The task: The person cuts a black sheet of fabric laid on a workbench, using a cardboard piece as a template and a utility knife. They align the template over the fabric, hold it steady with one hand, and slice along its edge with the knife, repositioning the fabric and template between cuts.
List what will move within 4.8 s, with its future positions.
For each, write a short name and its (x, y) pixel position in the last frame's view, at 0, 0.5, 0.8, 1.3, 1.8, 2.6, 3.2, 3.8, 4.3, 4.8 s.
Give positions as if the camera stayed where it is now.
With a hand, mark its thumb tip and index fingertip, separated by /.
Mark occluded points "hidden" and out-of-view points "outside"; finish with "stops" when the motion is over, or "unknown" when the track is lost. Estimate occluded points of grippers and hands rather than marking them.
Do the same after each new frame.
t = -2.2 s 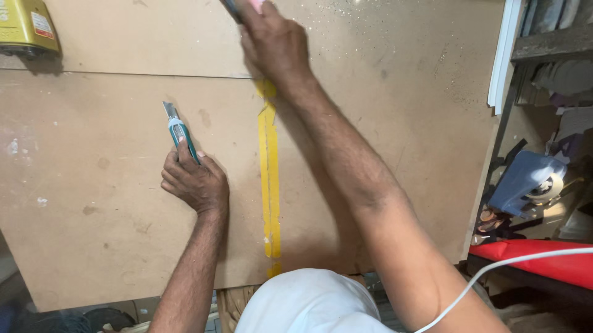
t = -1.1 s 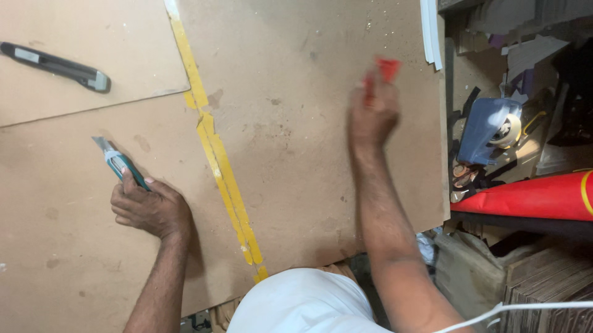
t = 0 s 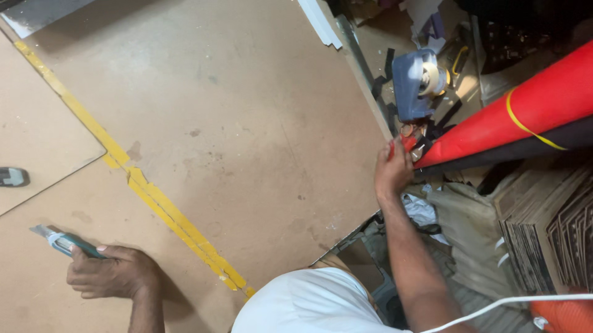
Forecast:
teal utility knife: (72, 245) (74, 244) (73, 244) (70, 244) (70, 243) (68, 243) (67, 241) (143, 244) (177, 309) (309, 231)
red scrub brush: (406, 144) (312, 156) (309, 104) (309, 104) (298, 98) (104, 79) (373, 81) (462, 193) (383, 189) (389, 51)
bunch of white strips: (320, 22) (320, 22) (320, 22) outside outside stops
left hand: (103, 253)/(80, 253) (106, 253)/(82, 252) (104, 253)/(82, 252) (102, 252)/(79, 252) (105, 253)/(80, 251) (102, 250)/(78, 251) (104, 252)/(82, 252) (161, 259)/(130, 252) (190, 312)/(170, 300) (315, 251)/(304, 231)
right hand: (388, 146)/(398, 136) (308, 167)/(333, 133) (320, 53)/(353, 39) outside (289, 102)/(292, 74) (104, 91)/(98, 56) (366, 78)/(383, 65) (455, 202)/(467, 206) (381, 211)/(397, 203) (393, 253)/(385, 214)

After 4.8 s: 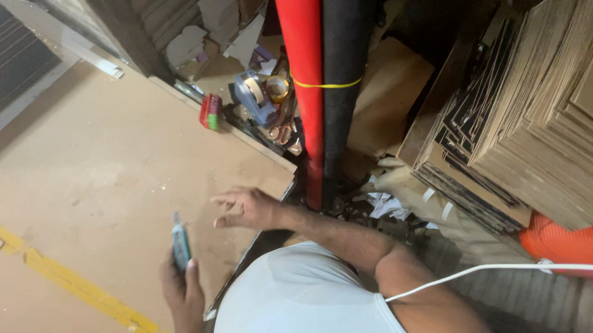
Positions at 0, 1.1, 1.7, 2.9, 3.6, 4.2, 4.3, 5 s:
teal utility knife: (181, 246) (329, 111) (358, 133) (408, 76) outside (393, 95) (396, 107) hidden
black fabric roll: (345, 83) (345, 83) (345, 83) (388, 22) (396, 18) (367, 9) (384, 18) (375, 14)
red fabric roll: (305, 74) (305, 74) (305, 74) (301, 72) (296, 51) (284, 65) (314, 58) (340, 55)
yellow tie strap: (322, 86) (316, 99) (263, 86) stops
left hand: (192, 263)/(177, 248) (313, 98)/(309, 92) (296, 107)/(288, 72) (297, 57)/(277, 48) (301, 53)/(281, 43) (303, 111)/(292, 96) (322, 112)/(308, 98) (335, 112)/(322, 99)
right hand: (220, 227)/(215, 200) (327, 123)/(333, 104) (343, 129)/(357, 122) (370, 80)/(399, 48) outside (361, 99)/(383, 73) (365, 109)/(385, 91) unknown

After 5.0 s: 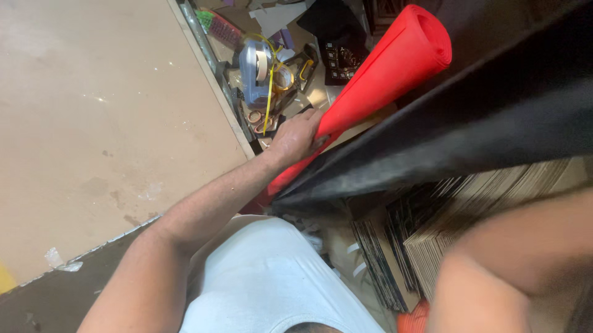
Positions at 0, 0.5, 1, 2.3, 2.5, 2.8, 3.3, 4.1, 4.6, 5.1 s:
teal utility knife: hidden hidden hidden (191, 178) (203, 171) (205, 141) (179, 88) (184, 109) (203, 127) (202, 143)
black fabric roll: (419, 83) (431, 74) outside outside outside outside outside outside outside outside
red fabric roll: (361, 94) (259, 90) stops
left hand: (325, 139)/(322, 120) (371, 157)/(347, 30) outside outside outside outside outside outside outside outside

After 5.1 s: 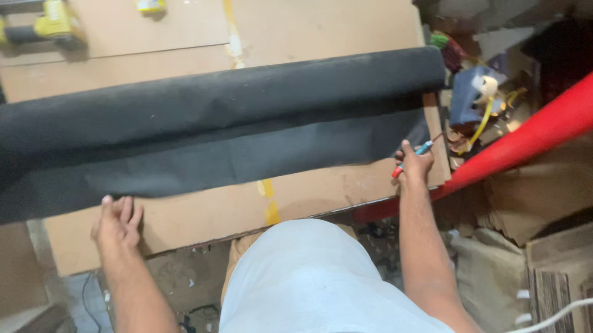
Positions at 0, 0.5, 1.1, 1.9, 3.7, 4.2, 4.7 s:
teal utility knife: (417, 154) (434, 136) (436, 175) (271, 139) (387, 143) stops
black fabric roll: (208, 111) (199, 111) (202, 143) (211, 148) (306, 75) stops
rectangular cardboard template: (542, 190) (542, 190) (542, 190) (542, 190) (542, 190) (542, 190) (561, 182)
left hand: (107, 195)/(113, 196) (64, 170)/(41, 189) (108, 228)/(87, 229) (220, 192)/(182, 183) unknown
right hand: (404, 138)/(416, 144) (417, 123)/(433, 124) (419, 173)/(433, 170) (271, 150)/(258, 121) (457, 189)/(453, 194) (528, 214)/(512, 215) (517, 204)/(500, 201)

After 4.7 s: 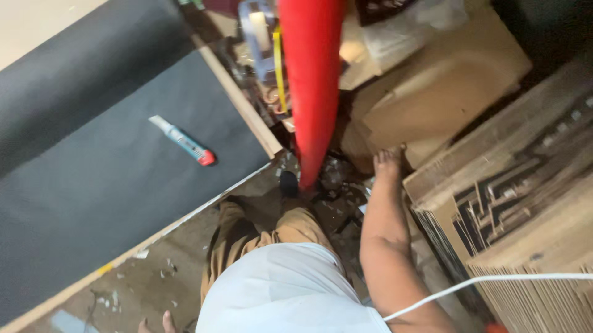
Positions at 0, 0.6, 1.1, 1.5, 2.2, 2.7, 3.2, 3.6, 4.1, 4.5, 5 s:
teal utility knife: (185, 142) (185, 142) (185, 142) (185, 142) (175, 129) (224, 100) (224, 104) (224, 104) (224, 104) (234, 105) (232, 150)
black fabric roll: (65, 120) (65, 120) outside outside outside outside outside outside (28, 132) (111, 119) (111, 119)
rectangular cardboard template: (440, 88) (438, 90) (401, 123) (276, 183) outside (81, 197) (109, 177) (109, 177) (109, 177) (100, 181) (115, 167)
right hand: (401, 133)/(384, 136) (397, 137)/(392, 134) (399, 188)/(383, 161) (245, 290)/(237, 250) (155, 150)/(168, 145) (220, 122)/(223, 104) (183, 48)/(194, 6) (166, 35)/outside (149, 31)/outside (225, 119)/(228, 102) (227, 155)/(220, 140)

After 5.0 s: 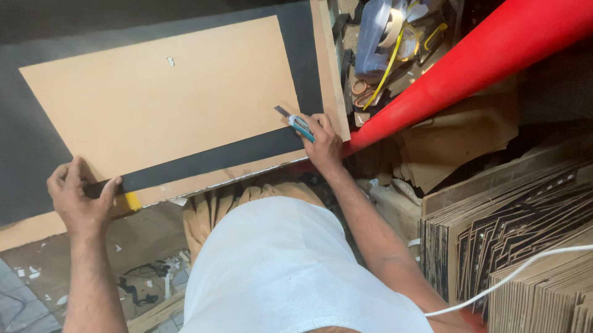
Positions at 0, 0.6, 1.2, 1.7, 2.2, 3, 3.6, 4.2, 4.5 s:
teal utility knife: (300, 127) (323, 140) (323, 143) (322, 150) stops
rectangular cardboard template: (171, 100) (202, 114) (212, 112) (212, 117) (217, 116) (219, 114) (225, 113) (225, 114) (219, 116)
left hand: (118, 184)/(80, 166) (135, 193)/(113, 177) (131, 191)/(108, 176) (130, 198)/(112, 186) (133, 198)/(117, 186) (135, 197)/(121, 184) (134, 192)/(115, 178) (136, 193)/(116, 180) (138, 194)/(120, 183)
right hand: (300, 132)/(302, 116) (321, 141)/(323, 132) (320, 144)/(322, 136) (327, 149)/(325, 140) (329, 150)/(329, 141) (330, 150)/(332, 141) (326, 149)/(324, 140) (326, 151)/(325, 141) (329, 150)/(329, 141)

